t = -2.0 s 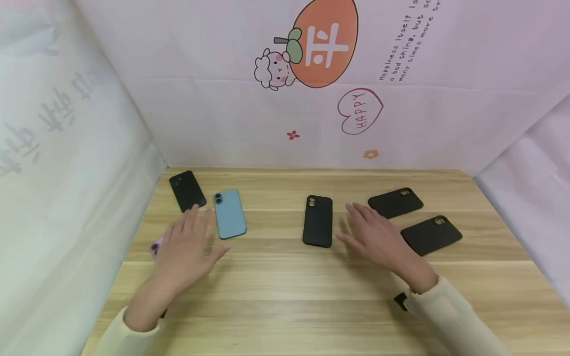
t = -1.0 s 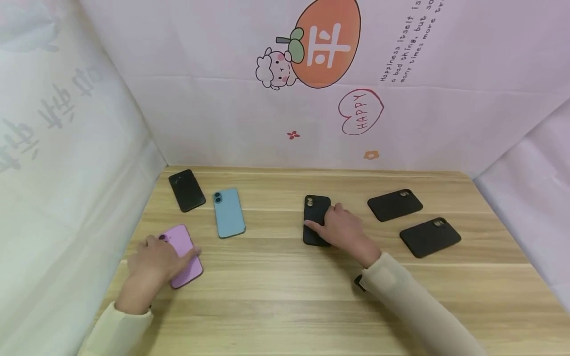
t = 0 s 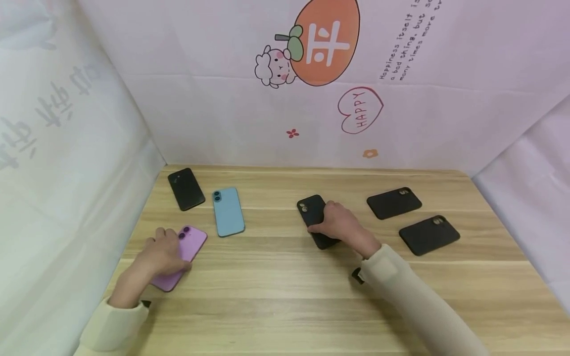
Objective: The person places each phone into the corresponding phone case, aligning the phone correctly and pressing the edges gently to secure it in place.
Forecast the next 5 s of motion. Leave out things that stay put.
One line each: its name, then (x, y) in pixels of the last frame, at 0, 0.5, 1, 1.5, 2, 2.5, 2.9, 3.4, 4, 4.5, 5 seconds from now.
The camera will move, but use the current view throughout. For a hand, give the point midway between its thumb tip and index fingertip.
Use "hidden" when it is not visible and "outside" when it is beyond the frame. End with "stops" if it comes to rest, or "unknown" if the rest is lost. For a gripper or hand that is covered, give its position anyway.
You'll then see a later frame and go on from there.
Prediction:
pink phone: (179, 258) (180, 255) (179, 254) (178, 253) (197, 238) (239, 234) (261, 233) (273, 237) (283, 243) stops
black phone case: (319, 222) (320, 219) (325, 221) (336, 221) (338, 212) (328, 209) (320, 208) (300, 213) (286, 216) (282, 219) (283, 222)
left hand: (185, 253) (185, 250) (184, 247) (182, 242) (204, 223) (245, 220) (268, 219) (280, 217) (291, 220) stops
right hand: (325, 219) (329, 218) (331, 218) (340, 216) (341, 213) (333, 207) (322, 199) (303, 204) (289, 209) (288, 212) (298, 209)

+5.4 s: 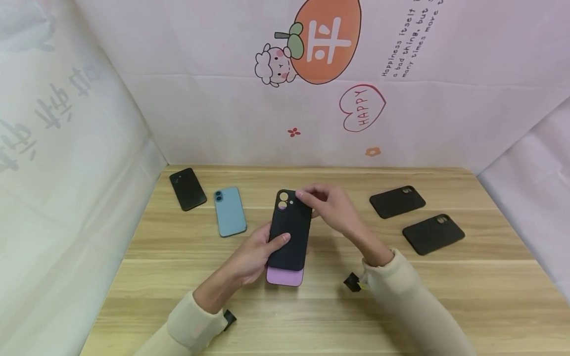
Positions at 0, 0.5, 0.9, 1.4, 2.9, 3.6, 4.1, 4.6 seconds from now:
black phone case: (290, 229) (295, 236) (295, 239) (292, 249) (287, 246) (288, 246) (287, 244) (288, 241)
right hand: (303, 197) (304, 199) (303, 202) (299, 211) (305, 216) (307, 215) stops

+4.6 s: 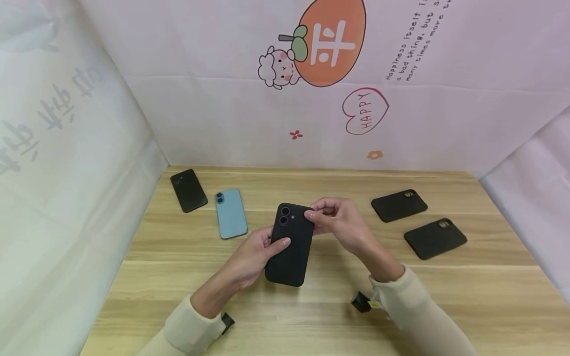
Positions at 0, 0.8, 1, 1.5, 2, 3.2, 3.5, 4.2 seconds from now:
black phone case: (290, 244) (292, 252) (293, 254) (294, 253) (287, 242) (289, 248) (289, 243) (280, 233)
left hand: (298, 238) (302, 246) (302, 247) (303, 245) (296, 236) (294, 233) (293, 229) (283, 220)
right hand: (312, 215) (295, 215) (296, 217) (298, 215) (307, 212) (309, 219) (310, 215) (298, 235)

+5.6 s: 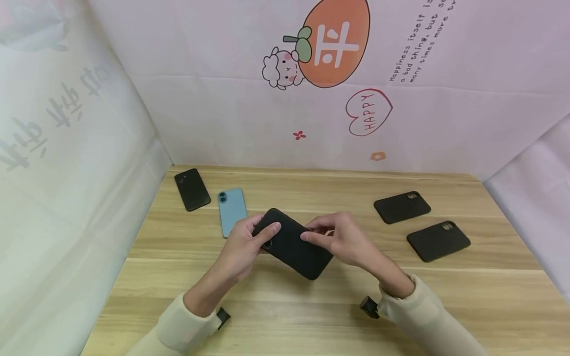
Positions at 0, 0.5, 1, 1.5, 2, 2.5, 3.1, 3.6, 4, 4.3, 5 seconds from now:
black phone case: (292, 243) (294, 243) (297, 246) (290, 236) (290, 237) (292, 239) (286, 230) stops
left hand: (287, 224) (287, 224) (292, 234) (283, 225) (282, 226) (283, 226) (276, 220) stops
right hand: (308, 237) (314, 237) (314, 238) (323, 224) (324, 224) (327, 225) (324, 232) (319, 239) (318, 241) (318, 243) (324, 247)

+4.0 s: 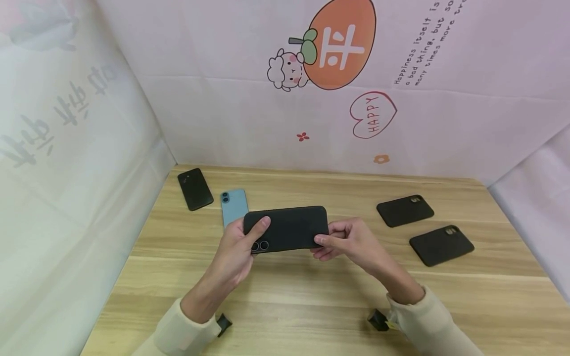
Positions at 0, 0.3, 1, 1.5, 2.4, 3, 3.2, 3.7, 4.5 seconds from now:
black phone case: (286, 229) (286, 229) (287, 230) (290, 238) (301, 262) (299, 263) (301, 268) (302, 277) (302, 277)
left hand: (276, 218) (276, 218) (276, 218) (283, 226) (299, 246) (297, 252) (299, 257) (304, 267) (303, 267)
right hand: (320, 243) (320, 245) (326, 249) (328, 241) (313, 260) (317, 271) (318, 276) (320, 273) (317, 270)

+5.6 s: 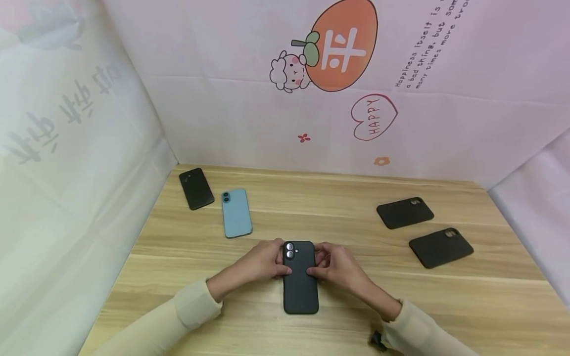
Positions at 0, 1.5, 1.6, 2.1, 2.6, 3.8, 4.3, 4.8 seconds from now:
left hand: (293, 264) (289, 243) (284, 238) (244, 216) (231, 220) (244, 219) (239, 221) (239, 222)
right hand: (316, 260) (323, 259) (328, 256) (392, 238) (450, 256) (448, 247) unknown

